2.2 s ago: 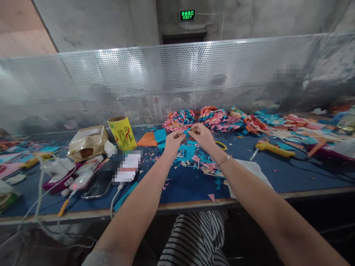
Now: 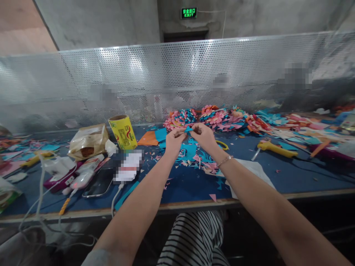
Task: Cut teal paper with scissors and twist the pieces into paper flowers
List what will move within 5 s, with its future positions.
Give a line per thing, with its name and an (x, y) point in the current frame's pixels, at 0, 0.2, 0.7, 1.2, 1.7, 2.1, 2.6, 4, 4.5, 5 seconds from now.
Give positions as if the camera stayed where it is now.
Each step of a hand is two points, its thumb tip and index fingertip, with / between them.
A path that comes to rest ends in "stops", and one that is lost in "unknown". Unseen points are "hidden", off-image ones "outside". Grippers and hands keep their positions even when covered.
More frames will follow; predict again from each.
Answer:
right hand: (191, 132)/(192, 131) (190, 133)/(192, 131) (190, 134)/(191, 132) (189, 134)/(191, 134) (186, 135)/(189, 136) (185, 135)/(189, 138) (187, 134)/(189, 136) (185, 137)/(188, 140) (189, 134)/(186, 133) (188, 134)/(184, 136)

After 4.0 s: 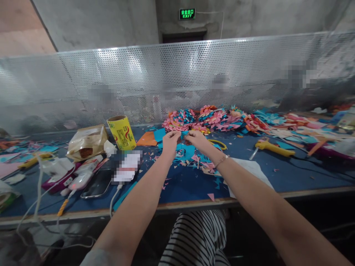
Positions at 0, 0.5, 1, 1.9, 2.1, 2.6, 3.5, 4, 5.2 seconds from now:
left hand: (183, 132)/(181, 134) (186, 132)/(183, 133) (185, 132)/(181, 133) (181, 132)/(178, 134) (180, 130)/(177, 136) (183, 131)/(181, 134) (185, 132)/(183, 135) (187, 134)/(186, 139) (186, 137)/(185, 140)

